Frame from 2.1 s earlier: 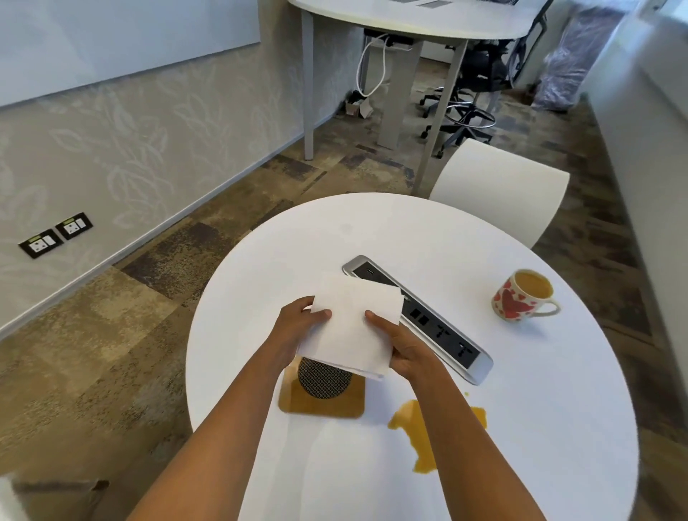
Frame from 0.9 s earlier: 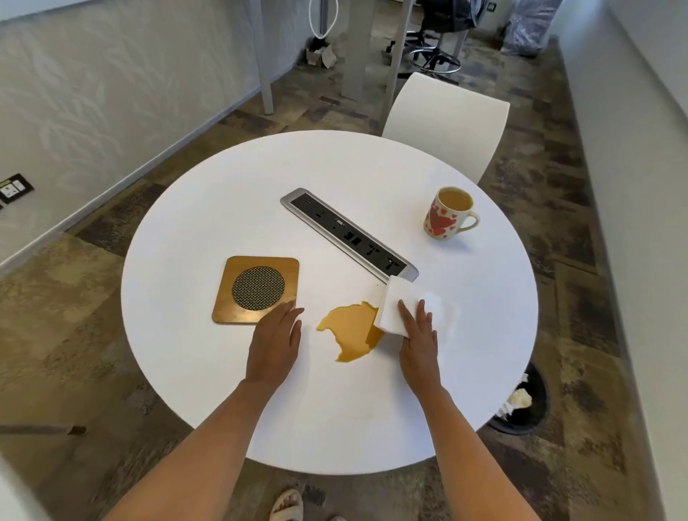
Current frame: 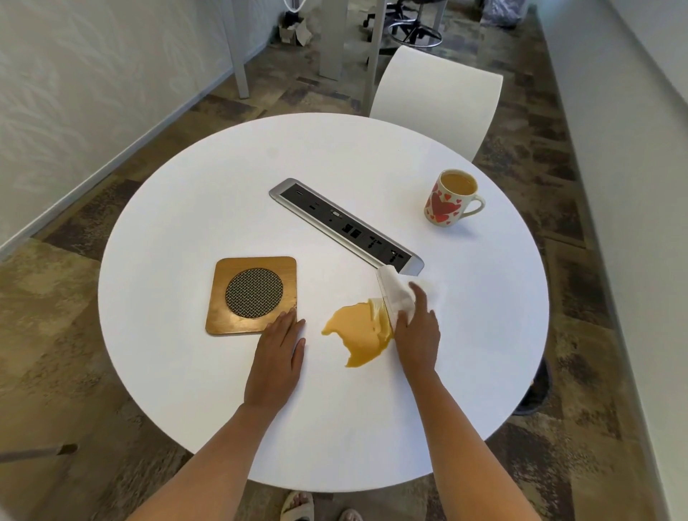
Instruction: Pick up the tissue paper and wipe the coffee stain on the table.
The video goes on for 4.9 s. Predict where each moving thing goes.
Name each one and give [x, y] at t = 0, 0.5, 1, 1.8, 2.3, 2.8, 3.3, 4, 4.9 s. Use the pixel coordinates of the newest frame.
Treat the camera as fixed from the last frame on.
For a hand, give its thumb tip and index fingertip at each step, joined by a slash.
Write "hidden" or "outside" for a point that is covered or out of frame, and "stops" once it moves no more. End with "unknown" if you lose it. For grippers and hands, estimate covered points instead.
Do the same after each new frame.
white tissue paper: [399, 299] [346, 307] [403, 310] [389, 325] [368, 341] [357, 329] [362, 306] [351, 287] [296, 377]
left hand: [302, 339]/[302, 323] [299, 335]/[296, 308] [297, 333]/[290, 306] [306, 324]/[309, 311] [348, 329]/[354, 318] [343, 312]/[362, 316] [316, 294]/[359, 308] [283, 319]/[287, 301] [278, 319]/[282, 301]
right hand: [406, 311]/[413, 284] [348, 329]/[333, 290] [412, 342]/[383, 309] [400, 332]/[397, 305] [387, 332]/[375, 317] [370, 338]/[363, 304] [378, 321]/[371, 300] [368, 297]/[351, 272] [339, 383]/[296, 377]

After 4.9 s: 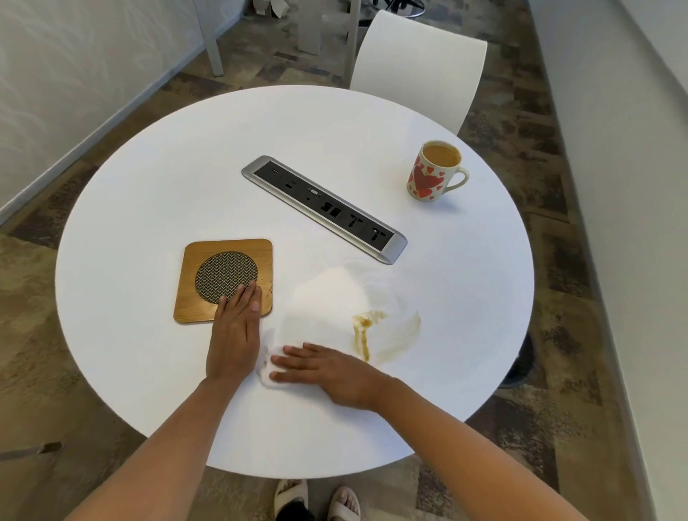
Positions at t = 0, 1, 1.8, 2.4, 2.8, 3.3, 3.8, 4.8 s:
white tissue paper: [275, 363] [421, 308] [403, 326] [412, 296] hidden hidden hidden hidden
left hand: [253, 304]/[258, 285] [285, 352]/[273, 323] [287, 351]/[273, 323] [284, 350]/[274, 322] [280, 350]/[272, 323] stops
right hand: [321, 367]/[275, 363] [422, 309]/[420, 291] [397, 348]/[402, 327] [418, 309]/[417, 281] [332, 371]/[314, 341] [370, 336]/[362, 304] [386, 371]/[373, 338] [429, 405]/[421, 365]

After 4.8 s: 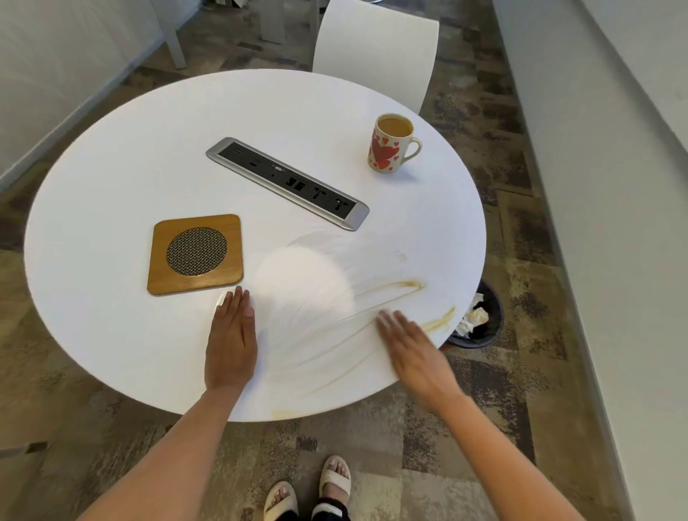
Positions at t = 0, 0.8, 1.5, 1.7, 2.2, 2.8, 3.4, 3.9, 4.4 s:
white tissue paper: hidden [377, 280] [373, 270] [441, 273] [278, 363] [474, 287] [415, 296] [336, 316] [347, 290]
right hand: [393, 349]/[383, 314] [362, 302]/[363, 274] [381, 292]/[367, 262] [433, 290]/[434, 263] [294, 401]/[262, 375] [461, 301]/[459, 276] [422, 325]/[404, 290] [371, 304]/[357, 284] [319, 308]/[317, 278]

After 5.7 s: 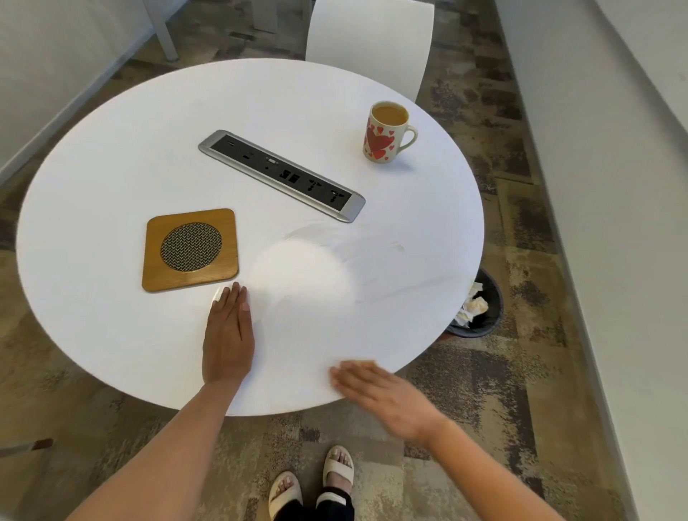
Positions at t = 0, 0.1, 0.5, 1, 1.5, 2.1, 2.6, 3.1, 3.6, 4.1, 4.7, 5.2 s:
white tissue paper: [356, 366] hidden hidden hidden hidden hidden hidden hidden hidden hidden hidden [479, 248]
left hand: [242, 304]/[241, 287] [242, 304]/[241, 287] [244, 305]/[242, 286] [245, 304]/[242, 286] [245, 304]/[243, 285] [245, 304]/[241, 284] [229, 299]/[233, 280] [242, 304]/[245, 286] [249, 307]/[246, 286] [282, 291]/[277, 270] [291, 278]/[281, 259] [307, 249]/[304, 237]
right hand: [374, 399]/[335, 372] [406, 374]/[373, 346] [419, 293]/[419, 258] [383, 272]/[369, 246] [276, 287]/[258, 264] [271, 261]/[252, 238] [245, 373]/[224, 347] [315, 421]/[279, 394] [458, 349]/[416, 312] [339, 326]/[321, 297] [442, 268]/[430, 236] [498, 222]/[481, 230]

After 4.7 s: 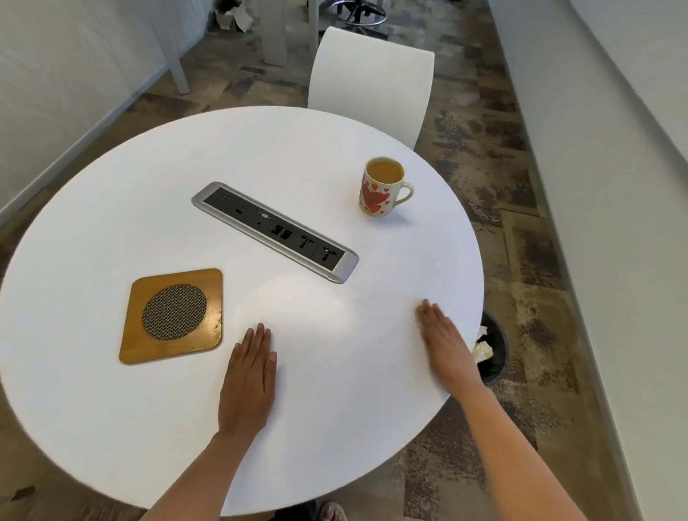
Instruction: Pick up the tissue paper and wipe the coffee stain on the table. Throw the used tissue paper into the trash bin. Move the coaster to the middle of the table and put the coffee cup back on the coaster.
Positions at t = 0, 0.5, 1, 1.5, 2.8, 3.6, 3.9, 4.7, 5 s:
white tissue paper: hidden [480, 299] [480, 280] [467, 265] [481, 348] stops
square wooden coaster with mesh center: [174, 313] [174, 313] [174, 313] [174, 313] [174, 313] [174, 313] [174, 313] [179, 313] [189, 312]
left hand: [274, 354]/[266, 327] [292, 323]/[291, 305] [399, 278]/[404, 263] [514, 242]/[507, 242] [484, 254]/[480, 235] [317, 263]/[322, 256] [223, 293]/[225, 284] [119, 328]/[126, 321] [128, 322]/[135, 319]
right hand: [438, 335]/[424, 301] [497, 291]/[480, 294] [502, 273]/[501, 259] [524, 243]/[516, 240] [537, 267]/[532, 266] [352, 241]/[349, 242] [262, 272]/[262, 272] [202, 313]/[221, 299] [203, 304]/[231, 295]

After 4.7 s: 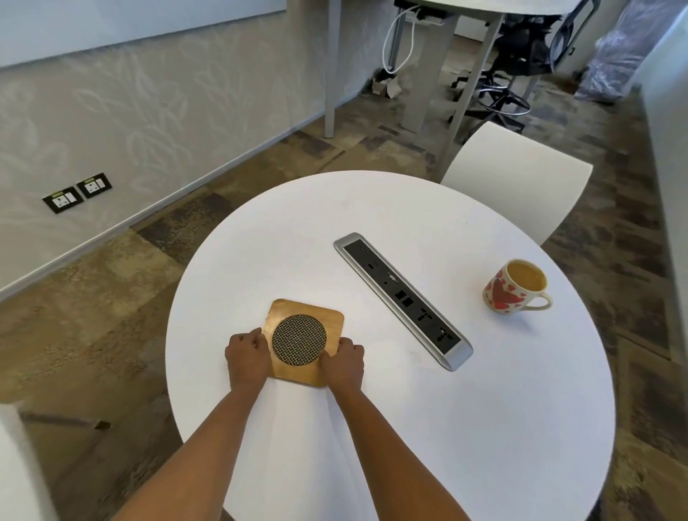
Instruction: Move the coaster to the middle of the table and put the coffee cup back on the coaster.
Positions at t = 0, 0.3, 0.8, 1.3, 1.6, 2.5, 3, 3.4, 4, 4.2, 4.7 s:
square wooden coaster with mesh center: [299, 341] [307, 343] [365, 372] [400, 406] [399, 407] [404, 415] stops
coffee mug with red hearts: [514, 287] [514, 287] [514, 287] [514, 287] [514, 287] [514, 287] [516, 285] [517, 284] [509, 279] [495, 283] [440, 337]
left hand: [257, 337]/[260, 331] [266, 336]/[268, 333] [328, 365]/[327, 361] [369, 404]/[368, 398] [368, 406]/[368, 402] [444, 296]/[445, 282] [517, 296]/[499, 258] [534, 302]/[514, 261] [534, 299]/[514, 256] [516, 307]/[501, 258] [456, 371]/[443, 314]
right hand: [323, 351]/[338, 343] [328, 344]/[347, 342] [396, 377]/[410, 375] [438, 414]/[451, 411] [436, 416]/[452, 412] [538, 296]/[542, 302] [552, 283]/[542, 296] [552, 284]/[526, 302] [546, 275]/[522, 298] [536, 279]/[512, 304] [480, 338]/[455, 358]

